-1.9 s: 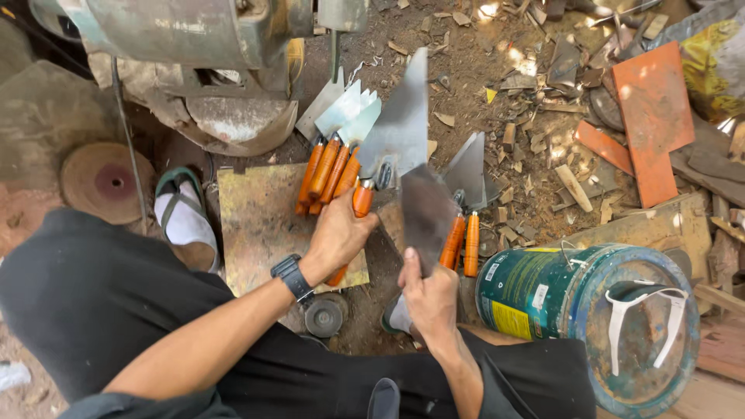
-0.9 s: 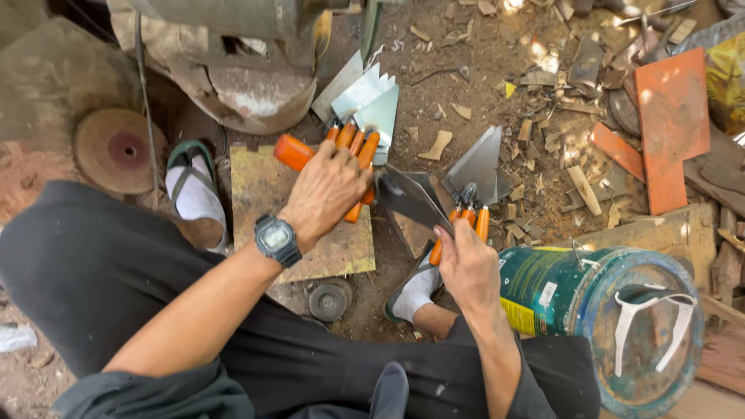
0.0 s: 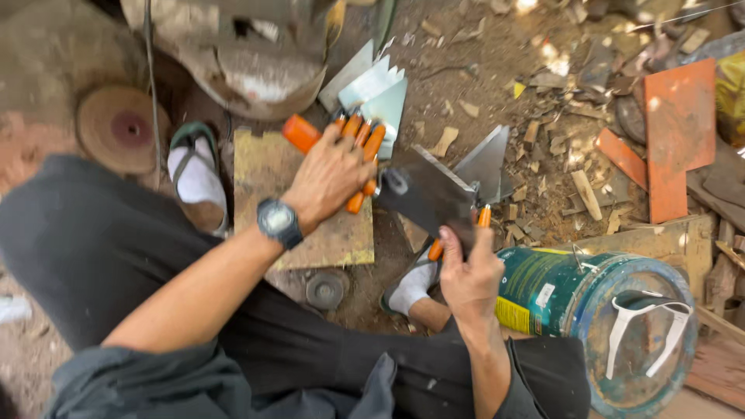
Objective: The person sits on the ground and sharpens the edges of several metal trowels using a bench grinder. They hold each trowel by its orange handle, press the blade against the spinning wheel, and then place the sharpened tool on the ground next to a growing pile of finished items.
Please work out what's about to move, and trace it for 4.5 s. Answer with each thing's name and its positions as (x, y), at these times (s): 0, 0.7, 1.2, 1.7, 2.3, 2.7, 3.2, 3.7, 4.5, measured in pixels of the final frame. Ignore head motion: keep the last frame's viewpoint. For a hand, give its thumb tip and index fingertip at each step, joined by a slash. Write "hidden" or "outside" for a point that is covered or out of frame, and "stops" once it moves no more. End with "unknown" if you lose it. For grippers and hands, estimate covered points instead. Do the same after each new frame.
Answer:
flat steel blade plate: (440, 198) (451, 196) (419, 195) (435, 191) (443, 195) (429, 196) (417, 200) (603, 186) (713, 242)
orange-handled trowel: (374, 186) (373, 180) (372, 181) (371, 180) (370, 179) (373, 185) (373, 192) (405, 195) (489, 199)
left hand: (361, 173)/(357, 171) (356, 165)/(351, 166) (354, 164)/(356, 162) (357, 165)/(358, 158) (355, 165)/(355, 170) (355, 169)/(355, 174) (357, 179)/(360, 172) (377, 216)/(385, 183) (500, 221)/(490, 195)
right hand: (443, 233)/(457, 229) (445, 228)/(463, 228) (433, 226)/(450, 225) (439, 224)/(456, 221) (446, 227)/(460, 228) (434, 227)/(449, 226) (425, 225)/(440, 225) (563, 221)/(574, 217) (662, 267)/(684, 263)

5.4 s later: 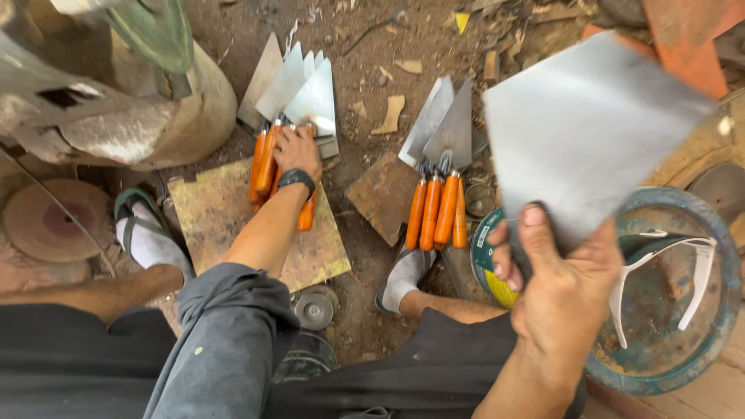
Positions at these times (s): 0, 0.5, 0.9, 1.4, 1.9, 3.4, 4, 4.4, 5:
flat steel blade plate: (582, 134) (432, 187) (348, 219) (320, 218) (330, 225) (328, 207) (654, 161) (656, 149) (583, 146)
orange-handled trowel: (305, 128) (313, 155) (301, 193) (287, 184) (284, 185) (284, 220) (426, 154) (435, 164) (437, 163)
left hand: (310, 139)/(297, 114) (315, 212)/(302, 203) (292, 259)/(280, 254) (276, 250)/(267, 246) (279, 249)/(264, 251) (218, 225)/(225, 217) (440, 182)/(416, 162) (455, 197)/(439, 171) (290, 145)/(267, 120)
right hand: (528, 207)/(554, 191) (395, 228)/(377, 251) (322, 268)/(321, 279) (307, 271)/(317, 287) (315, 265)/(317, 285) (331, 248)/(350, 237) (578, 218)/(611, 194) (579, 212)/(604, 189) (525, 210)/(557, 186)

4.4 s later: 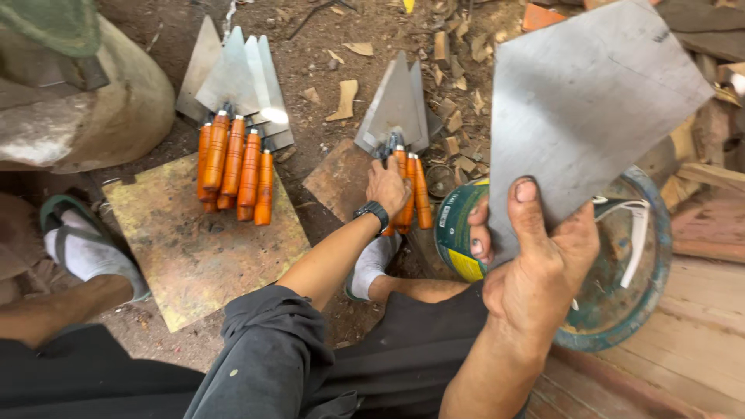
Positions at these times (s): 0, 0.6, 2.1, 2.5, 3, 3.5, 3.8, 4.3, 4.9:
flat steel blade plate: (588, 111) (523, 113) (278, 209) (281, 209) (247, 209) (241, 214) (255, 212) (245, 224) (238, 218)
orange-handled trowel: (222, 113) (226, 115) (241, 186) (241, 181) (211, 205) stops
left hand: (414, 178)/(397, 153) (238, 135)/(209, 109) (226, 259)/(219, 246) (229, 252)/(218, 250) (97, 229)/(103, 230) (114, 216)/(113, 218) (105, 215)/(106, 221) (105, 214)/(102, 224) (114, 220)/(119, 219)
right hand: (522, 178)/(545, 155) (473, 181)/(502, 156) (256, 258)/(257, 271) (257, 250)/(259, 273) (269, 247)/(294, 234) (260, 244)/(278, 235) (282, 250)/(301, 232) (265, 246)/(289, 240) (261, 253)/(280, 239)

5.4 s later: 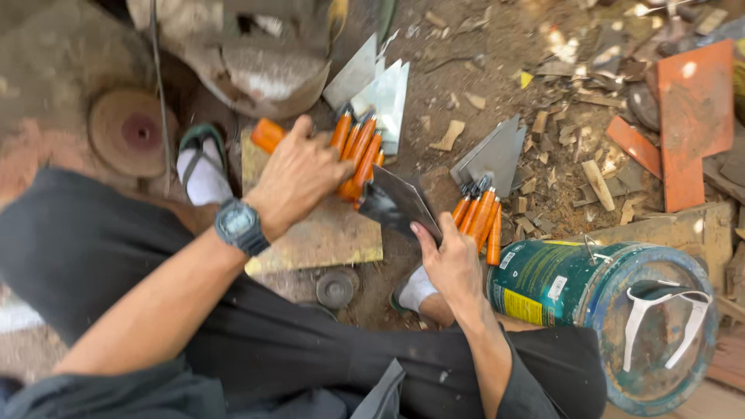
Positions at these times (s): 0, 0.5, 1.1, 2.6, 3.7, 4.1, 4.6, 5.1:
flat steel blade plate: (406, 203) (413, 205) (579, 171) (673, 181) (522, 176) (477, 191) (442, 187) (434, 188)
orange-handled trowel: (355, 191) (358, 192) (409, 174) (463, 188) hidden hidden hidden hidden
orange-handled trowel: hidden hidden (382, 121) (382, 121) (391, 144) (381, 162) (386, 162) (381, 156)
left hand: (332, 170)/(329, 174) (332, 164)/(338, 167) (391, 202)/(381, 180) (474, 208)/(455, 190) (388, 171)/(367, 149) (379, 204)/(364, 182) (385, 202)/(366, 174) (383, 200)/(369, 180)
right hand: (416, 228)/(437, 230) (422, 232)/(442, 235) (548, 216)/(537, 222) (635, 211)/(618, 227) (493, 199)/(476, 206) (448, 217)/(440, 215) (423, 217)/(416, 222) (414, 223)/(408, 228)

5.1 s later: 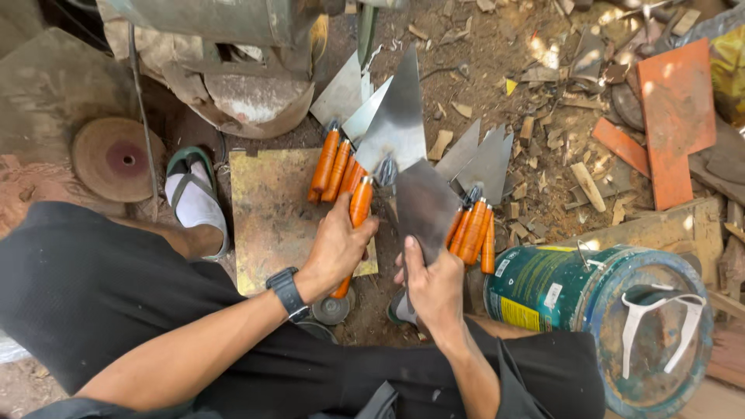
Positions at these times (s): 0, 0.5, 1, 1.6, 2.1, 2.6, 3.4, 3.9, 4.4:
flat steel blade plate: (425, 207) (420, 209) (421, 209) (433, 207) (433, 209) (442, 212) (409, 208) (409, 212) (418, 208)
orange-handled trowel: (370, 177) (372, 178) (372, 178) (374, 180) (384, 180) (377, 180) (361, 197) (359, 213) (358, 206)
left hand: (374, 222)/(360, 201) (375, 224)/(358, 197) (373, 222)/(358, 200) (376, 221)/(358, 193) (378, 225)/(359, 196) (378, 223)/(362, 196) (333, 193)/(329, 197) stops
right hand: (407, 244)/(401, 249) (406, 244)/(401, 245) (407, 246)/(400, 255) (416, 241)/(405, 251) (412, 241)/(404, 261) (419, 241)/(408, 253) (427, 238)/(445, 231) (424, 239)/(442, 246) (426, 242)/(445, 236)

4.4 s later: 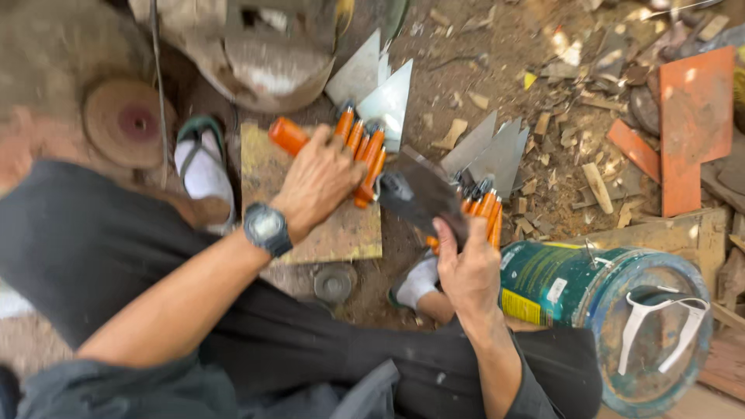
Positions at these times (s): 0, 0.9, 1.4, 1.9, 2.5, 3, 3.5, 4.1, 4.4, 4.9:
flat steel blade plate: (433, 192) (456, 213) (425, 196) (422, 201) (304, 68) (311, 32) (281, 46) (285, 7) (285, 20) (278, 49)
orange-handled trowel: (371, 186) (375, 193) (367, 188) (355, 177) (249, 75) (244, 67) (244, 61) (245, 65) (236, 61) (241, 55)
left hand: (350, 172)/(344, 170) (349, 169)/(342, 178) (341, 164)/(332, 176) (329, 163)/(325, 164) (202, 43)/(198, 51) (202, 40)/(195, 53) (202, 36)/(197, 53) (207, 29)/(200, 49) (200, 27)/(200, 48) (194, 26)/(195, 47)
right hand: (438, 227)/(459, 221) (461, 234)/(485, 226) (436, 233)/(456, 217) (429, 233)/(446, 218) (337, 113)/(343, 93) (328, 85)/(344, 67) (317, 83)/(321, 82) (305, 72)/(321, 52) (314, 83)/(327, 66) (318, 92)/(323, 88)

